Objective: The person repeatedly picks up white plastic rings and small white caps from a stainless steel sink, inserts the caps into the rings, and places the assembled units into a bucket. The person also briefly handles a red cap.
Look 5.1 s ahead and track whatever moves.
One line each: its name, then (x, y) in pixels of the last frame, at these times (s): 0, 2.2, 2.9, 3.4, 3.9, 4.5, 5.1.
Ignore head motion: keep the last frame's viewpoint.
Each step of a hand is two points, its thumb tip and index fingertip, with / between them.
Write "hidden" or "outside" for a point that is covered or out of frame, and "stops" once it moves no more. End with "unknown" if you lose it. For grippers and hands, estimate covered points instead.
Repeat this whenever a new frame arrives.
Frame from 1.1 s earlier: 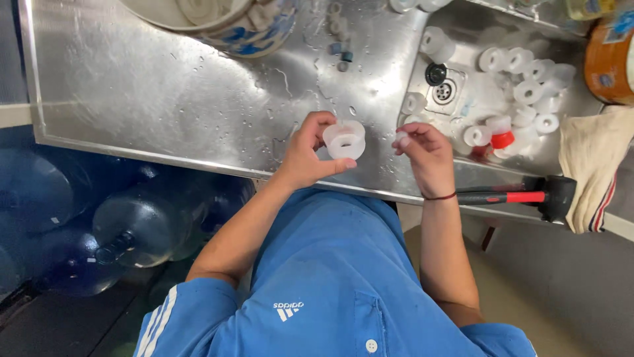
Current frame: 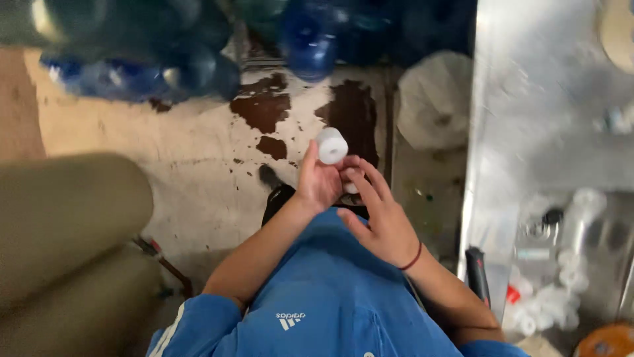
white plastic ring: (510, 209) (510, 209) (510, 209) (498, 209) (520, 233) (552, 240) outside
small white cap: (351, 187) hidden hidden hidden (526, 300) hidden hidden
left hand: (307, 140)/(355, 155) (214, 153)/(215, 154) (487, 275)/(513, 243) (494, 203)/(491, 201) (542, 222)/(512, 236) (552, 230)/(524, 235) outside

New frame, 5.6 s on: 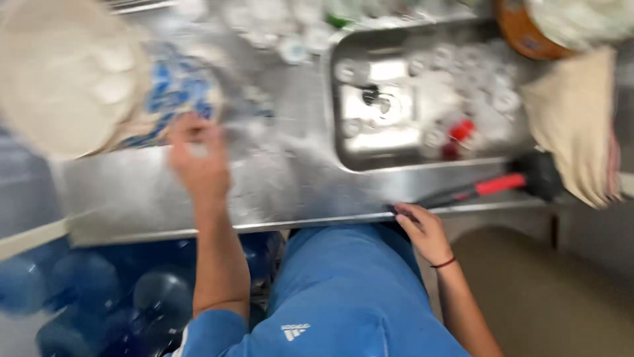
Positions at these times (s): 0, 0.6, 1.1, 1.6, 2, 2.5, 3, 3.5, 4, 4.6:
white plastic ring: (434, 137) (422, 138) (298, 215) (263, 217) (292, 179) (297, 187) (242, 185) hidden hidden hidden
white plastic ring: (418, 62) (418, 62) (418, 62) (418, 62) (418, 62) (418, 62) (418, 62) (418, 62) (418, 62) (360, 168)
small white cap: hidden hidden hidden (276, 95) (290, 185) hidden hidden hidden hidden hidden
left hand: (222, 131)/(210, 128) (409, 146)/(412, 143) (307, 218)/(302, 216) (270, 221)/(271, 213) (288, 161)/(299, 175) (305, 167)/(312, 182) (250, 173)/(248, 180) (98, 163)/(65, 140) (414, 111)/(414, 81) (363, 173)/(360, 175)
right hand: (397, 216)/(394, 205) (479, 214)/(477, 200) (326, 132)/(324, 127) (278, 101)/(272, 95) (289, 189)/(293, 180) (291, 191)/(287, 168) (257, 189)/(251, 162) (389, 192)/(384, 188) (482, 178)/(476, 170) (411, 152)/(408, 151)

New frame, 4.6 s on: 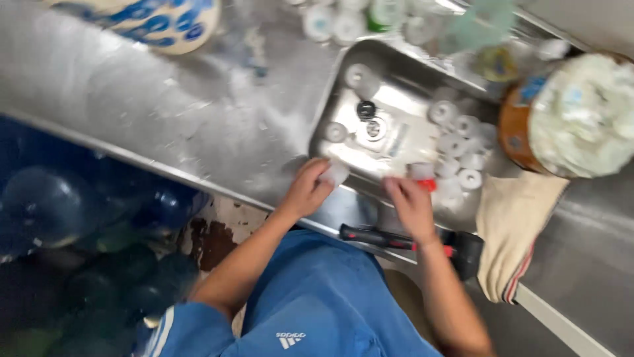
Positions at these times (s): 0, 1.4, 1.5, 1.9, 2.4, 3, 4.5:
white plastic ring: (335, 174) (258, 134) (259, 130) (242, 110) (226, 126) (261, 141) (235, 162)
small white cap: hidden hidden hidden hidden (356, 148) (338, 161) hidden
left hand: (334, 179)/(330, 179) (259, 113)/(265, 127) (258, 107)/(268, 122) (234, 85)/(246, 103) (219, 101)/(233, 118) (261, 117)/(272, 134) (254, 144)/(260, 156)
right hand: (385, 182)/(383, 179) (241, 141)/(248, 143) (258, 147)/(262, 145) (307, 174)/(310, 168) (355, 156)/(358, 151) (333, 159)/(346, 148) (233, 165)/(233, 139)

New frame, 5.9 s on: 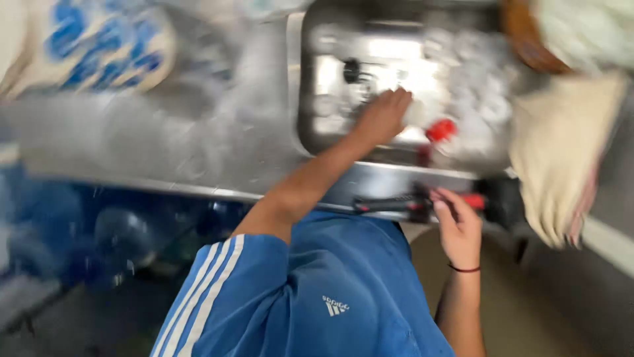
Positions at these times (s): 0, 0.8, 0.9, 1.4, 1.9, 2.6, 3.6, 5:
white plastic ring: (412, 111) (192, 156) (181, 148) (177, 125) (221, 136) (203, 165) hidden hidden
white plastic ring: (431, 51) (431, 51) (431, 51) (431, 51) (431, 51) (431, 51) (431, 51) (196, 216)
left hand: (401, 125)/(406, 103) (206, 160)/(199, 153) (194, 149)/(190, 143) (167, 112)/(187, 123) (231, 122)/(233, 144) (210, 149)/(212, 169) outside (202, 215)/(232, 204)
right hand: (435, 206)/(433, 191) (237, 105)/(232, 97) (234, 108)/(230, 95) (190, 104)/(179, 88) (212, 153)/(215, 147) (202, 176)/(202, 145) (323, 184)/(325, 165) (252, 82)/(245, 73)

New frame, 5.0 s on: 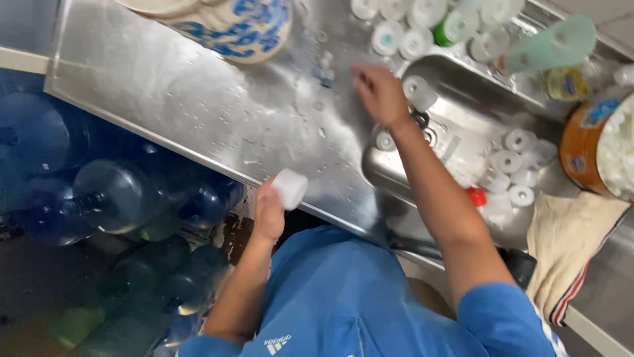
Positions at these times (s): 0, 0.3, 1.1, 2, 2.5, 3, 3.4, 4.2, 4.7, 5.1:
white plastic ring: (289, 188) (237, 167) (304, 129) outside hidden hidden hidden hidden hidden hidden
white plastic ring: (519, 141) (519, 141) (519, 141) (519, 141) (519, 141) (492, 143) (318, 178) (259, 132) (284, 148) (277, 149)
left hand: (274, 188)/(296, 188) (234, 159)/(263, 171) (329, 122)/(323, 139) (104, 7)/outside (446, 167)/(468, 154) (468, 150)/(477, 148) (318, 186)/(310, 180) (248, 113)/(267, 132) (291, 132)/(292, 153) (282, 137)/(287, 150)
right hand: (357, 86)/(353, 76) (336, 61)/(328, 50) (299, 143)/(323, 115) (366, 190)/(369, 178) (447, 253)/(442, 248) (482, 286)/(477, 280) (393, 159)/(397, 156) (268, 137)/(269, 125) (267, 157)/(281, 124) (260, 148)/(266, 134)

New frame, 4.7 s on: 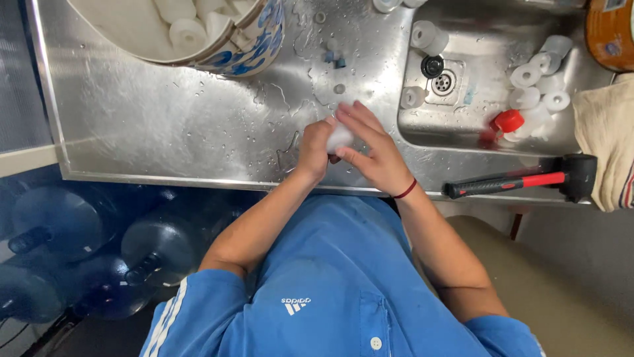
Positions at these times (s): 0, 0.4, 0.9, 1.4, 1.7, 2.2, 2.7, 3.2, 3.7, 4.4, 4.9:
white plastic ring: (340, 137) (332, 141) (171, 7) hidden hidden hidden hidden hidden hidden hidden hidden
white plastic ring: (525, 75) (525, 75) (525, 75) (525, 75) (525, 75) (497, 88) (312, 168) (296, 134) (337, 141) (323, 137) (322, 137)
small white cap: hidden hidden hidden hidden hidden hidden (345, 46) (334, 119) hidden hidden hidden
left hand: (334, 120)/(340, 140) (326, 128)/(333, 139) (226, 33)/(106, 3) (371, 115)/(370, 94) (471, 105)/(489, 88) (481, 105)/(483, 100) (308, 173)/(300, 182) (284, 116)/(305, 131) (333, 121)/(342, 139) (313, 118)/(329, 138) (308, 134)/(318, 121)
right hand: (333, 151)/(337, 114) (324, 145)/(324, 129) (385, 136)/(389, 114) (447, 172)/(447, 161) (510, 188)/(512, 177) (531, 170)/(530, 162) (348, 59)/(350, 49) (340, 117)/(341, 112) (334, 150)/(338, 115) (326, 152)/(326, 119) (357, 156)/(350, 131)

